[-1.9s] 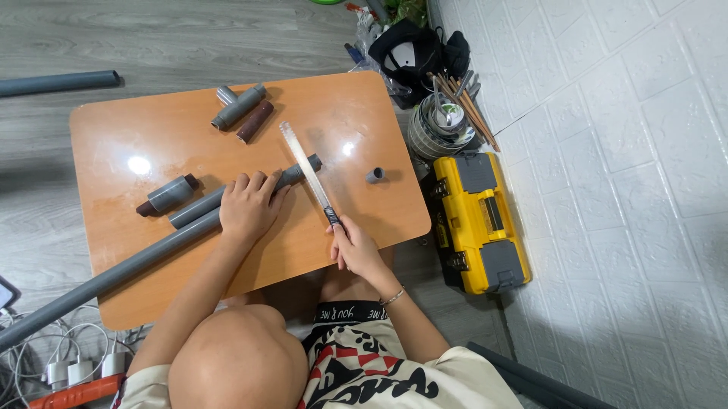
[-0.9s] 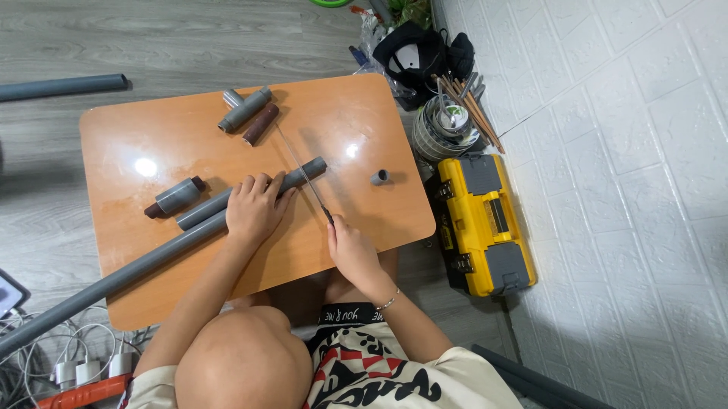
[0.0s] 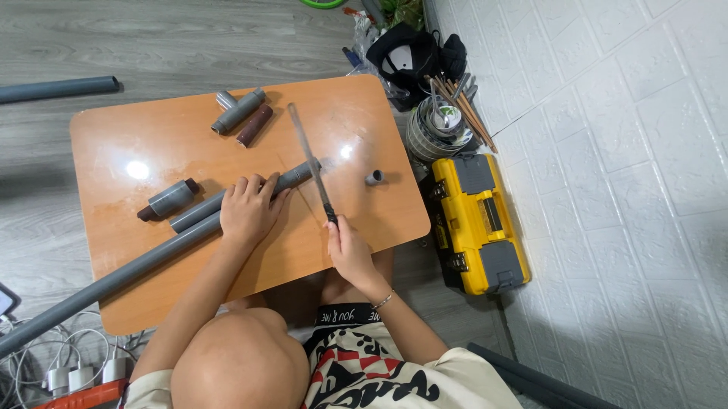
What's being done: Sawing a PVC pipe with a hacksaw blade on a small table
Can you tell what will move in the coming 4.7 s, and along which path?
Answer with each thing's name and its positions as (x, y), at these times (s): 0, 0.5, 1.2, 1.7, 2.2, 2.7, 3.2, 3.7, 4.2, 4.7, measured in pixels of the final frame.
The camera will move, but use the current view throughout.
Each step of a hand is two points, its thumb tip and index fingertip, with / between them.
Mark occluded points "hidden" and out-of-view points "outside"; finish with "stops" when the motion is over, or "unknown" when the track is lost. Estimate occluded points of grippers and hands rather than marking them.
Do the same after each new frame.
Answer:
hacksaw blade with black handle: (315, 172) (371, 177) (314, 179) (313, 180) (307, 182) (302, 176) (303, 181) (306, 185) (313, 198) (302, 181)
right hand: (332, 225)/(328, 226) (358, 227)/(344, 224) (332, 223)/(323, 225) (331, 224)/(323, 224) (332, 225)/(327, 215) (324, 220)/(325, 208) (322, 225)/(328, 221) (324, 227)/(331, 232) (328, 239)/(338, 245) (318, 221)/(326, 229)

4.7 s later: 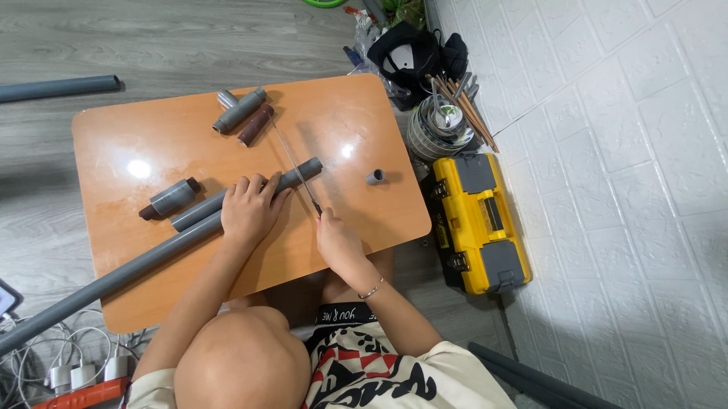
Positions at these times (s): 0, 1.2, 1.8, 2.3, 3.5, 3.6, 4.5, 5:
hacksaw blade with black handle: (304, 181) (315, 196) (304, 182) (316, 202) (301, 179) (298, 173) (319, 211) (308, 190)
right hand: (319, 221)/(327, 229) (335, 236)/(342, 236) (321, 222)/(327, 224) (333, 242)/(340, 244) (319, 215)/(326, 219) (315, 209)/(321, 213) (336, 251)/(343, 251) (323, 231)/(331, 235)

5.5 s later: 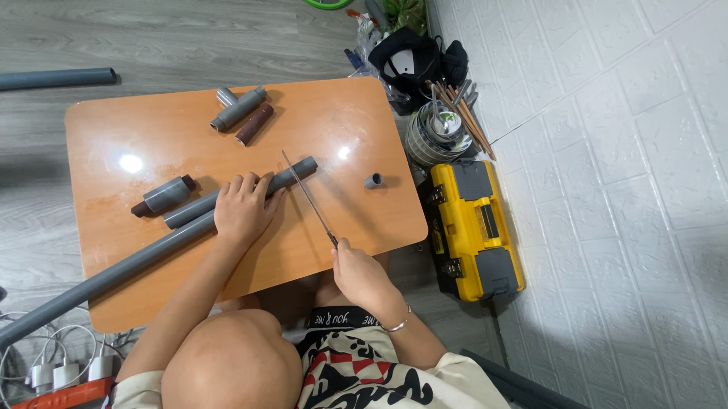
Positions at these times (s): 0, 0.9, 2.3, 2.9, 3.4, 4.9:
hacksaw blade with black handle: (317, 210) (306, 188) (310, 205) (305, 195) stops
right hand: (334, 252)/(342, 253) (326, 233)/(329, 226) (324, 247)/(336, 257) (321, 231)/(330, 244) (317, 222)/(327, 236) (319, 230)/(326, 247)

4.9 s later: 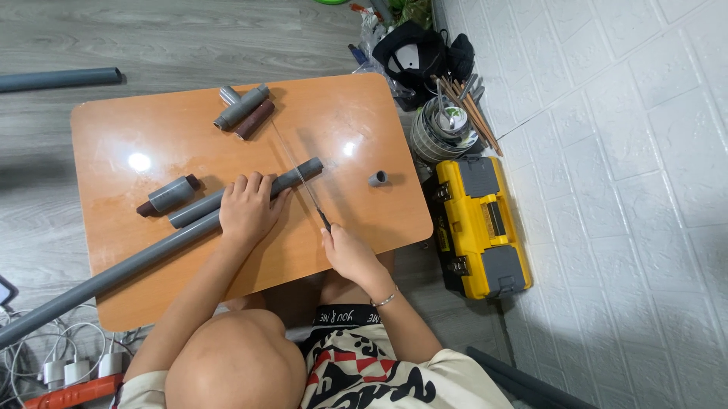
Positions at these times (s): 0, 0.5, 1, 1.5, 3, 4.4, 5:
hacksaw blade with black handle: (307, 190) (310, 192) (302, 179) (318, 207) (305, 186) (317, 213) (304, 182)
right hand: (325, 229)/(331, 246) (328, 236)/(334, 253) (318, 214)/(322, 232) (329, 248)/(339, 261) (329, 232)/(315, 229) (341, 256)/(326, 255) (325, 222)/(314, 222)

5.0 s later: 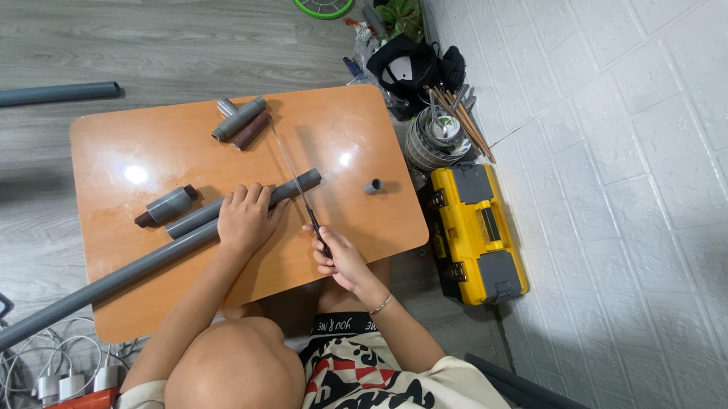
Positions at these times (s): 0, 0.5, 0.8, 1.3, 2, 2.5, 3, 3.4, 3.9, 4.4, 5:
hacksaw blade with black handle: (300, 190) (312, 219) (305, 200) (311, 209) (300, 189) (297, 184) (314, 216) (313, 213) (299, 187) (324, 223) (303, 190)
right hand: (322, 229)/(311, 230) (335, 263)/(326, 257) (323, 234)/(324, 243) (326, 246)/(330, 264) (314, 228)/(318, 248) (314, 217)/(321, 231) (325, 259)/(338, 269) (328, 252)/(339, 264) (314, 221)/(322, 237) (340, 262)/(349, 280) (320, 226)/(327, 246)

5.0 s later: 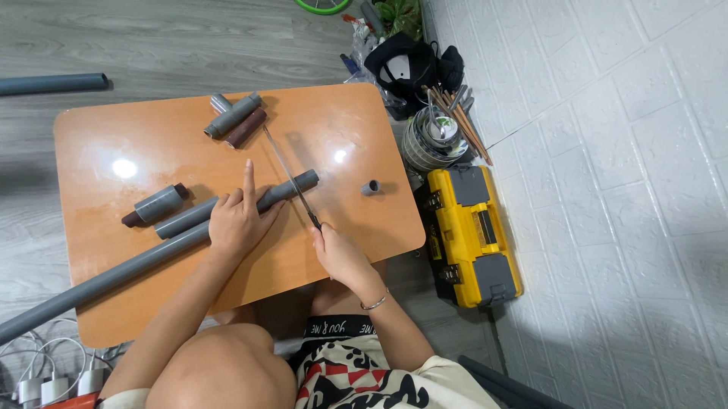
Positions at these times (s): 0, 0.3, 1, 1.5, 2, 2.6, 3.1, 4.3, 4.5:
hacksaw blade with black handle: (298, 191) (307, 206) (305, 203) (307, 219) (296, 190) (304, 206) (299, 191) (295, 190) (302, 204)
right hand: (314, 229)/(322, 249) (325, 243)/(330, 262) (321, 244)/(326, 251) (322, 262)/(328, 266) (311, 231)/(317, 240) (318, 246)/(325, 256) (321, 235)/(316, 244) (309, 231)/(316, 231) (318, 250)/(326, 247)

